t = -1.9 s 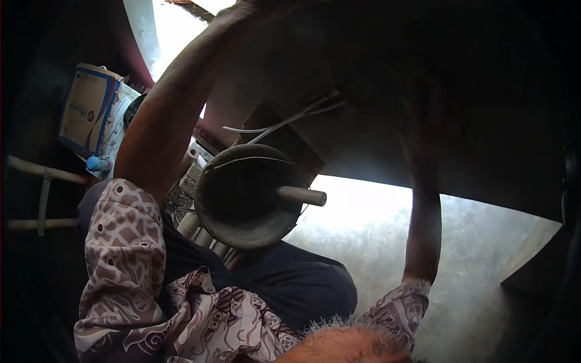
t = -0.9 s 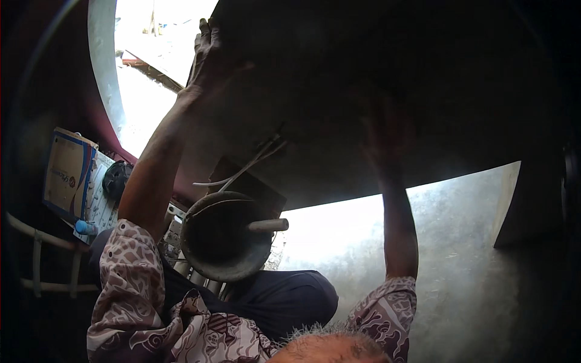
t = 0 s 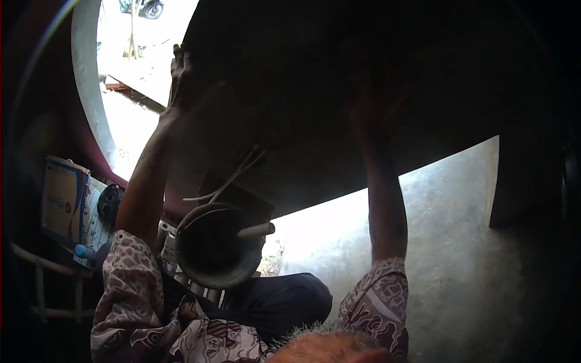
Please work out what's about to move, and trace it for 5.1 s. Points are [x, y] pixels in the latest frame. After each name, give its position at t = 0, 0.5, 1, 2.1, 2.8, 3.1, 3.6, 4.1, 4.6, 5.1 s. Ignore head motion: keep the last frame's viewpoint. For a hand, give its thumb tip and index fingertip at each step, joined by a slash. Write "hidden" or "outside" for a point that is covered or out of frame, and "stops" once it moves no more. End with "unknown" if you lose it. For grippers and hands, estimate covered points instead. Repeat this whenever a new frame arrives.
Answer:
dark rectangular sponge pad: [406, 79] [427, 74] hidden [415, 106] hidden hidden hidden hidden hidden [411, 113]
left hand: [218, 76]/[197, 44] [224, 76]/[195, 38] [225, 77]/[200, 39] [375, 69]/[387, 26] [232, 75]/[200, 39] [226, 78]/[194, 41] [222, 73]/[192, 34] [235, 68]/[187, 37] [227, 66]/[190, 36] [229, 64]/[195, 33]
right hand: [366, 81]/[385, 64] [403, 70]/[418, 54] [393, 73]/[413, 55] [400, 112]/[419, 104] [387, 77]/[405, 55] [315, 94]/[311, 74] [317, 105]/[314, 91] [329, 126]/[338, 109] [354, 81]/[364, 60] [388, 108]/[406, 94]

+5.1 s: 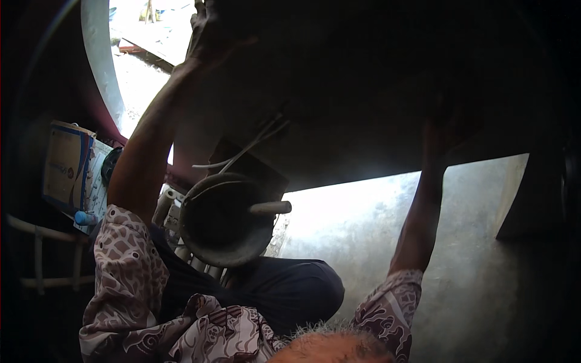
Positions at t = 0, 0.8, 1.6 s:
dark rectangular sponge pad: [447, 98] [458, 116] hidden
left hand: [249, 24]/outside [282, 22]/outside [242, 31]/[224, 11]
right hand: [421, 89]/[443, 76] [422, 132]/[433, 120] [379, 134]/[368, 125]

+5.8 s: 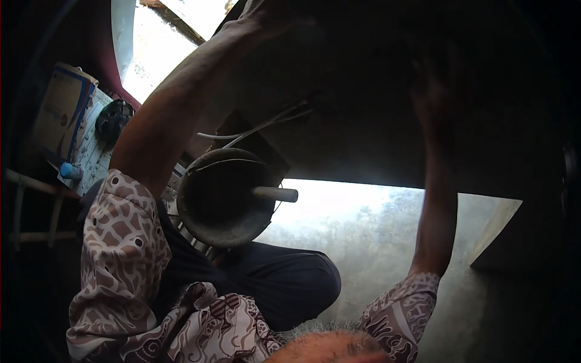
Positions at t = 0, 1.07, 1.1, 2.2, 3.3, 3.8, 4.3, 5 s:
dark rectangular sponge pad: [430, 56] [450, 28] [437, 28] [452, 50] hidden [479, 110] [485, 95] [405, 171]
left hand: [310, 22]/outside [314, 14]/outside [316, 13]/outside [322, 11]/outside [295, 10]/outside [315, 16]/outside [288, 7]/outside [401, 78]/[445, 40]
right hand: [422, 58]/[435, 43] [424, 44]/[434, 29] [425, 41]/[434, 28] [428, 69]/[436, 47] [395, 32]/[407, 14] [443, 113]/[454, 109] [463, 79]/[484, 77] [390, 171]/[405, 170]

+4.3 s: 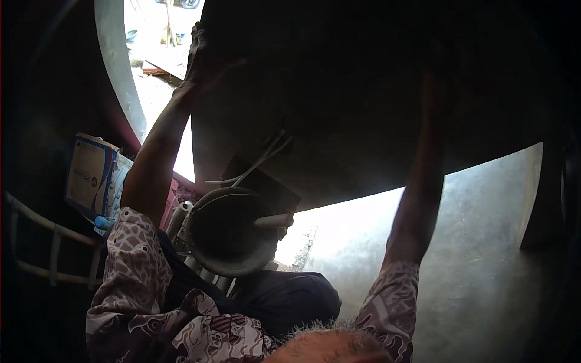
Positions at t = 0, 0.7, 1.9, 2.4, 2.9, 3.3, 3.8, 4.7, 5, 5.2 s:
dark rectangular sponge pad: [441, 56] [396, 170] [317, 59] [294, 39] [289, 99] [300, 109] [364, 121] hidden hidden hidden
left hand: [243, 58]/[210, 21] [349, 81]/[364, 24] [242, 52]/[193, 28] [239, 53]/[192, 30] [234, 60]/[193, 39] [235, 49]/[196, 39] [236, 47]/[192, 28] [234, 41]/[179, 19] [231, 43]/[177, 21] [250, 42]/[199, 17]
right hand: [412, 52]/[433, 39] [381, 175]/[396, 169] [318, 74]/[309, 58] [305, 80]/[296, 64] [292, 111]/[283, 98] [310, 121]/[299, 106] [346, 138]/[343, 118] [342, 128]/[338, 114] unknown

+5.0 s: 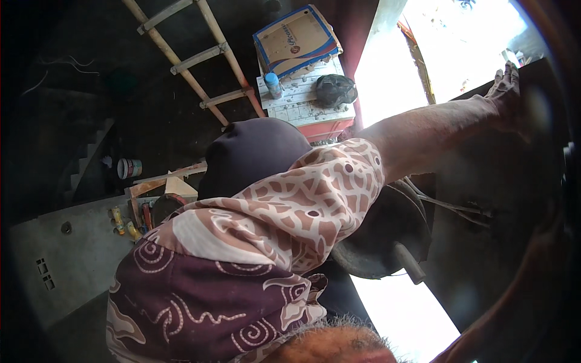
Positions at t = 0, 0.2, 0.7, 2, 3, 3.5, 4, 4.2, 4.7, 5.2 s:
dark rectangular sponge pad: hidden hidden [517, 234] [526, 264] hidden [517, 234] [513, 275] [533, 260] [496, 275] hidden
left hand: [541, 143]/[520, 59] [546, 159]/[532, 79] [533, 140]/[526, 78] [528, 128]/[516, 59] [519, 119]/[521, 82] [536, 122]/[521, 79] [526, 94]/[507, 53] [533, 128]/[515, 70] [528, 134]/[514, 66] [530, 138]/[513, 71]

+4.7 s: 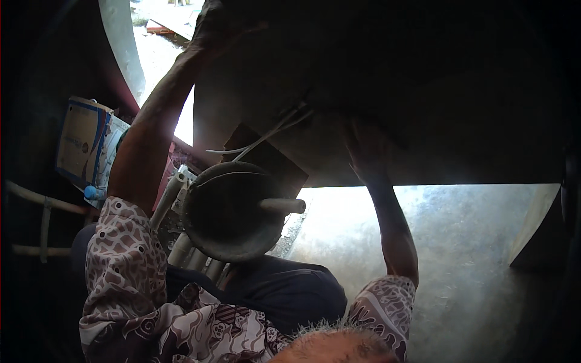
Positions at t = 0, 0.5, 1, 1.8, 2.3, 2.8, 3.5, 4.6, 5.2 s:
dark rectangular sponge pad: [361, 127] [435, 18] [456, 3] [465, 70] [381, 51] [398, 36] [333, 64] [393, 177] [417, 6]
left hand: [263, 17]/outside [266, 17]/outside [273, 16]/outside [282, 4]/outside [261, 10]/outside [259, 17]/outside [256, 8]/outside unknown
right hand: [358, 142]/[350, 122] [438, 45]/[442, 17] [444, 30]/[437, 3] [447, 76]/[446, 53] [398, 67]/[393, 46] [397, 51]/[392, 30] [333, 82]/[313, 63] [376, 181]/[393, 170] [403, 26]/outside

